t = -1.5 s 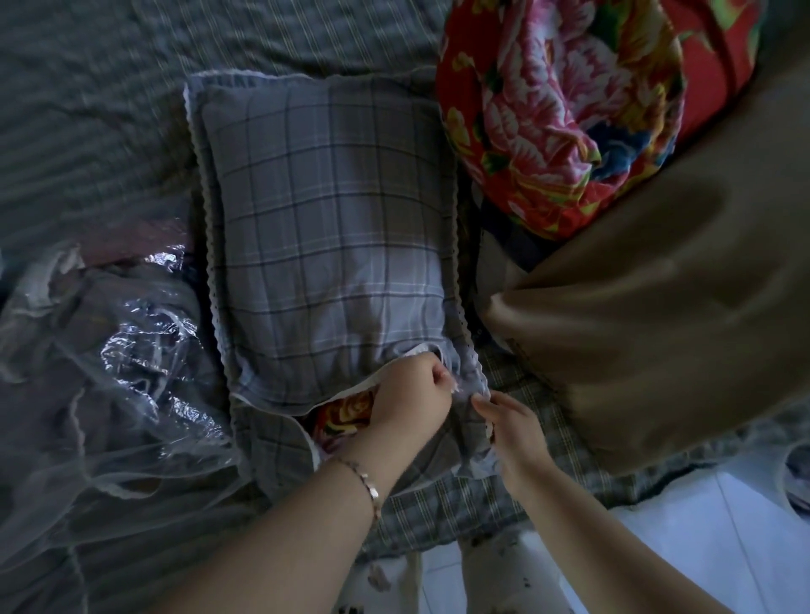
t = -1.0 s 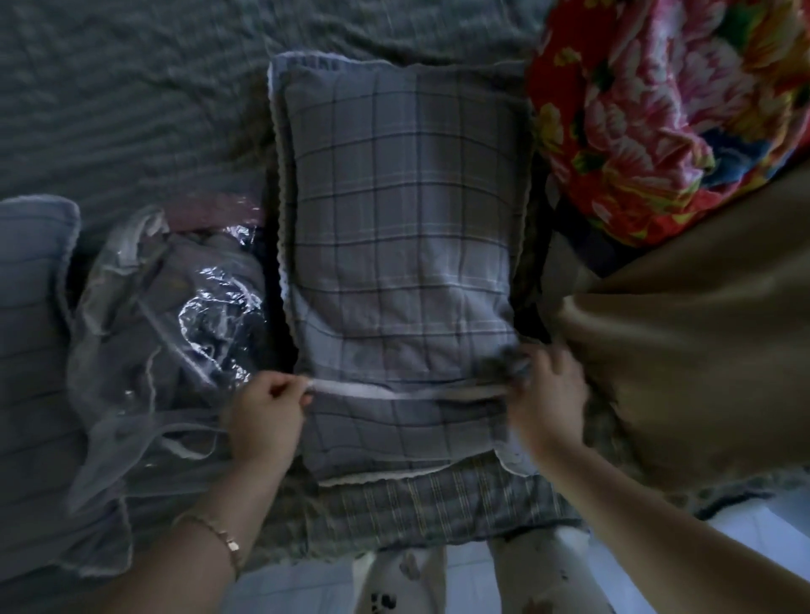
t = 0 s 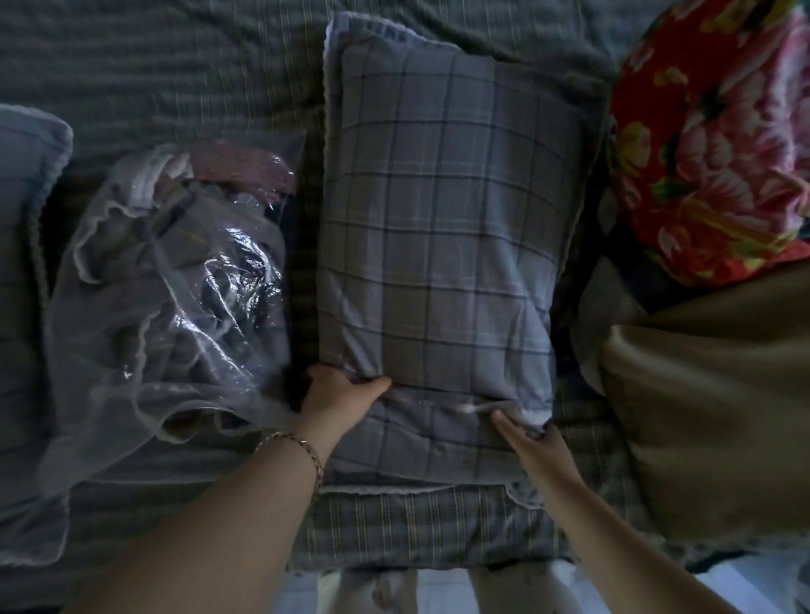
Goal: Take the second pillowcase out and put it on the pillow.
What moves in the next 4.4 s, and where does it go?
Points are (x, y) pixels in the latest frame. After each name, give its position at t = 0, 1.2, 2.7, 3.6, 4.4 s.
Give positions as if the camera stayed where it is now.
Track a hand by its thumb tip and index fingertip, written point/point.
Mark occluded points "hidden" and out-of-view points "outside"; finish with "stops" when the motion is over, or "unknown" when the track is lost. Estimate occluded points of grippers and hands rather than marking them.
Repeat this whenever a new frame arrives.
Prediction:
gray plaid pillow with lace trim: (443, 260) hidden outside outside outside

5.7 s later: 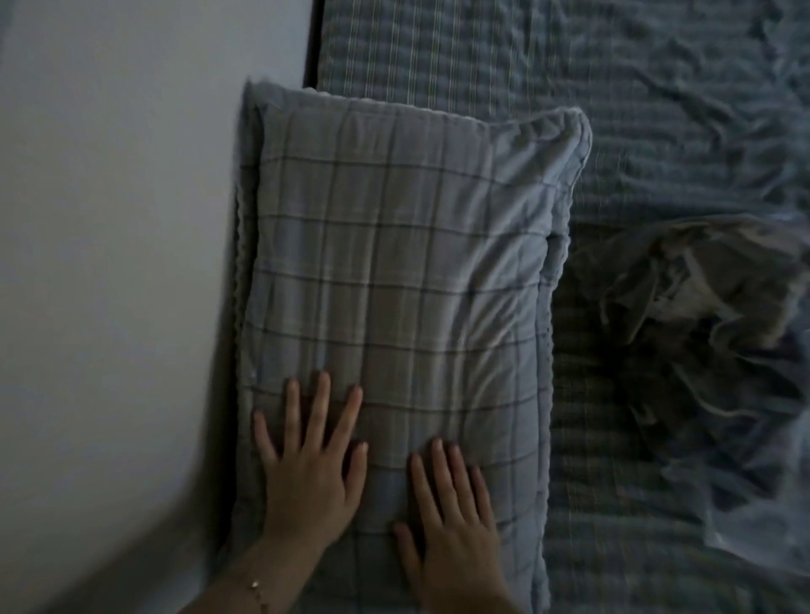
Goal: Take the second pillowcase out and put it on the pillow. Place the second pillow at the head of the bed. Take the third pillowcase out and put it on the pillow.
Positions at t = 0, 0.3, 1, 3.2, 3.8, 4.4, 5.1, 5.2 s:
gray plaid pillow with lace trim: (399, 361) (397, 445) hidden hidden hidden hidden hidden hidden
clear plastic bag of linens: (715, 373) (715, 373) (715, 373) (643, 334) (668, 432) stops
left hand: (361, 442)/(354, 386) (320, 401)/(280, 363) (349, 521)/(389, 431) outside unknown
right hand: (391, 525)/(413, 441) (432, 462)/(460, 402) (550, 586)/(559, 569) unknown

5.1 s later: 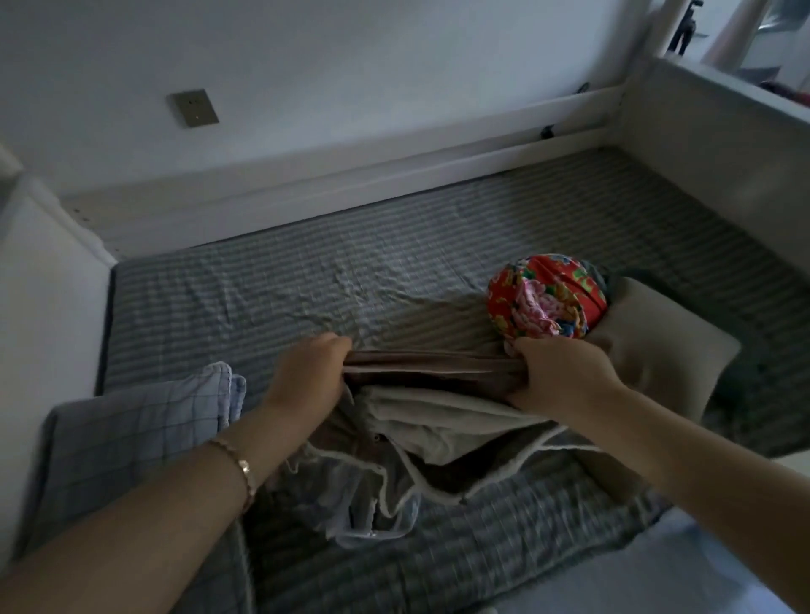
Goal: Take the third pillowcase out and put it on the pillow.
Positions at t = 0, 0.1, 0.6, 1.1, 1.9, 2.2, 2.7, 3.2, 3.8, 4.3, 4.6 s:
brown-gray plaid pillowcase with white trim: (437, 418) (453, 418) (462, 438) (435, 414) (504, 355) (513, 355) (499, 371) (463, 363) (460, 366) (465, 380) (483, 349)
tan pillow: (652, 361) (652, 361) (652, 361) (652, 361) (636, 352) (650, 350) (627, 338) (574, 361) (559, 352) (568, 374) (574, 362)
left hand: (332, 362)/(346, 359) (345, 370)/(367, 360) (373, 396)/(385, 362) (386, 329)/(392, 302) (518, 371)/(518, 351) (514, 357)/(506, 342) (512, 369)/(507, 369) (516, 394)/(495, 417) (513, 402)/(511, 412) (445, 375)/(441, 360) (469, 340)/(475, 327)
right hand: (494, 378)/(513, 358) (527, 369)/(524, 356) (574, 393)/(558, 338) (486, 500)/(475, 465) (638, 368)/(687, 379) (681, 365)/(677, 359) (630, 381)/(615, 382) (578, 408)/(583, 379) (520, 418)/(569, 387) (588, 400)/(582, 387) (589, 400)/(576, 384)

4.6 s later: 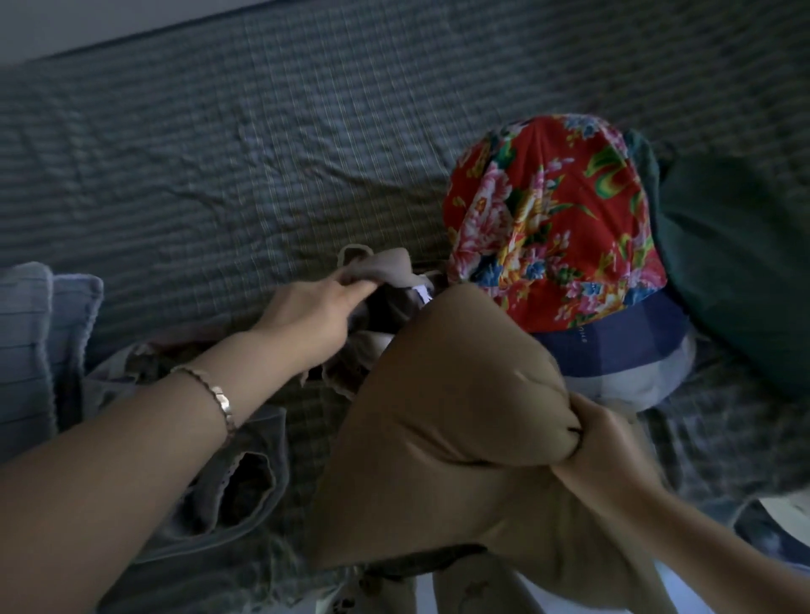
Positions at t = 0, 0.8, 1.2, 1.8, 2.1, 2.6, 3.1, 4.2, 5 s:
brown-gray plaid pillowcase with white trim: (377, 310) (401, 239) (371, 246) (366, 253) (377, 263) (377, 297) (375, 299) (407, 313) (383, 313)
tan pillow: (487, 443) (498, 381) (469, 341) (451, 365) (495, 357) (507, 364) (491, 398) (512, 352) (471, 395)
left hand: (348, 295)/(374, 264) (282, 355)/(342, 313) (314, 416)/(312, 413) (365, 351)/(360, 369) (404, 341)/(387, 338) (367, 348)/(359, 332) (468, 316)/(464, 330) (401, 409)/(395, 416) (342, 393)/(338, 378)
right hand: (540, 437)/(523, 409) (549, 303)/(552, 302) (510, 287)/(524, 287) (465, 331)/(492, 297) (408, 403)/(495, 289) (440, 390)/(480, 296) (453, 439)/(462, 337) (447, 290)/(479, 285) (489, 378)/(500, 360)

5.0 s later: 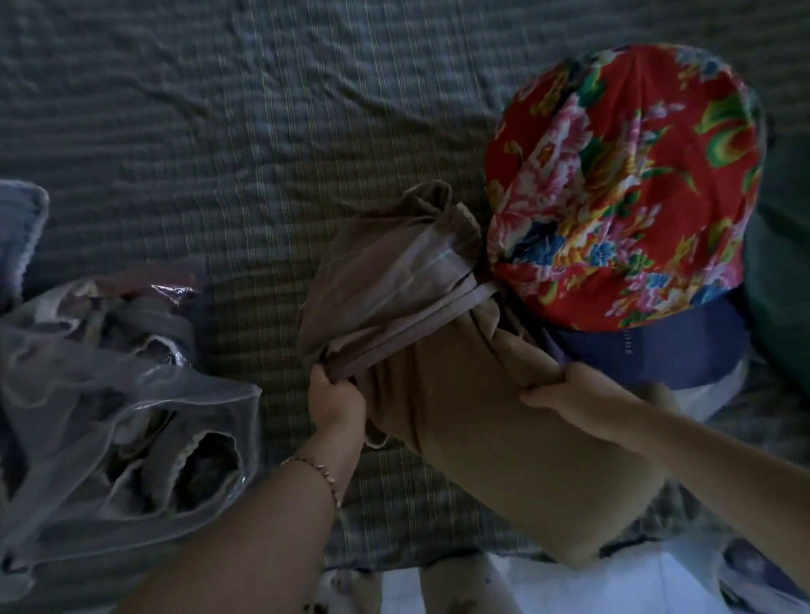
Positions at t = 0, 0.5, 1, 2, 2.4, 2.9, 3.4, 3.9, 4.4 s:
brown-gray plaid pillowcase with white trim: (392, 285) (385, 253) (427, 398) (353, 327) (356, 317) (383, 298) (422, 290) (399, 309) (393, 334)
tan pillow: (506, 424) (616, 607) outside (442, 457) (448, 463) (509, 448) (554, 478) (450, 488) (427, 491)
left hand: (331, 378)/(328, 356) (271, 298)/(257, 325) (264, 536)/(283, 566) (359, 414)/(345, 377) (440, 360)/(447, 320) (464, 344)/(466, 354) (370, 398)/(381, 360) (309, 498)/(324, 470) (353, 358)/(341, 360)
right hand: (518, 389)/(530, 365) (733, 516)/(624, 410) outside (462, 434)/(500, 405) (447, 417)/(473, 382) (491, 392)/(553, 299) (494, 415)/(512, 370) (491, 403)/(503, 367) (449, 344)/(449, 307)

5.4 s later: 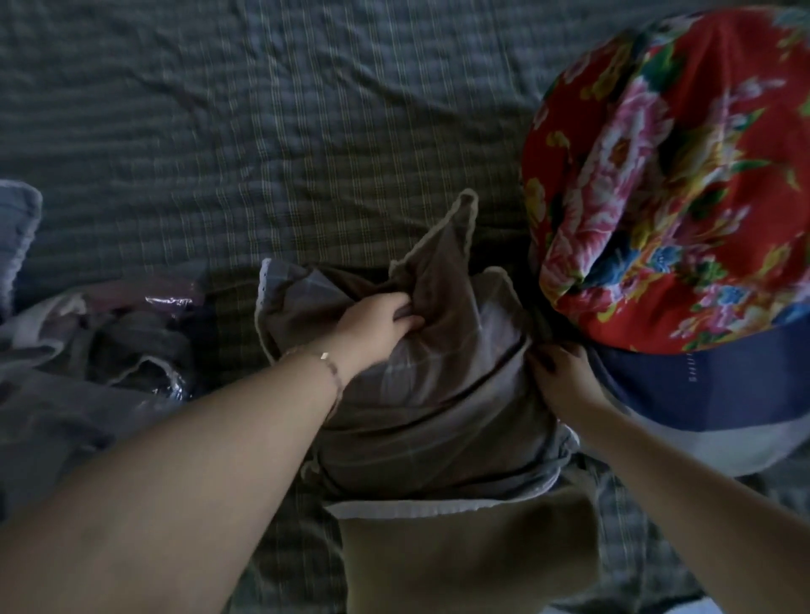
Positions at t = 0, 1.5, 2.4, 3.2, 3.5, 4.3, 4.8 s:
brown-gray plaid pillowcase with white trim: (424, 380) (416, 375) (437, 379) (411, 378) (434, 396) (429, 385) (423, 377)
tan pillow: (462, 544) (447, 573) (455, 577) (461, 586) (452, 597) (443, 602) (447, 587)
left hand: (423, 316)/(415, 318) (328, 418)/(327, 393) (406, 304)/(398, 285) (307, 283)/(319, 282) (356, 302)/(353, 290) (359, 424)/(365, 417) (316, 400)/(317, 377)
right hand: (521, 346)/(527, 359) (528, 427)/(535, 431) (552, 436)/(536, 421) (539, 412)/(542, 431) (547, 456)/(554, 478) (500, 481)/(512, 491) (491, 463)/(504, 466)

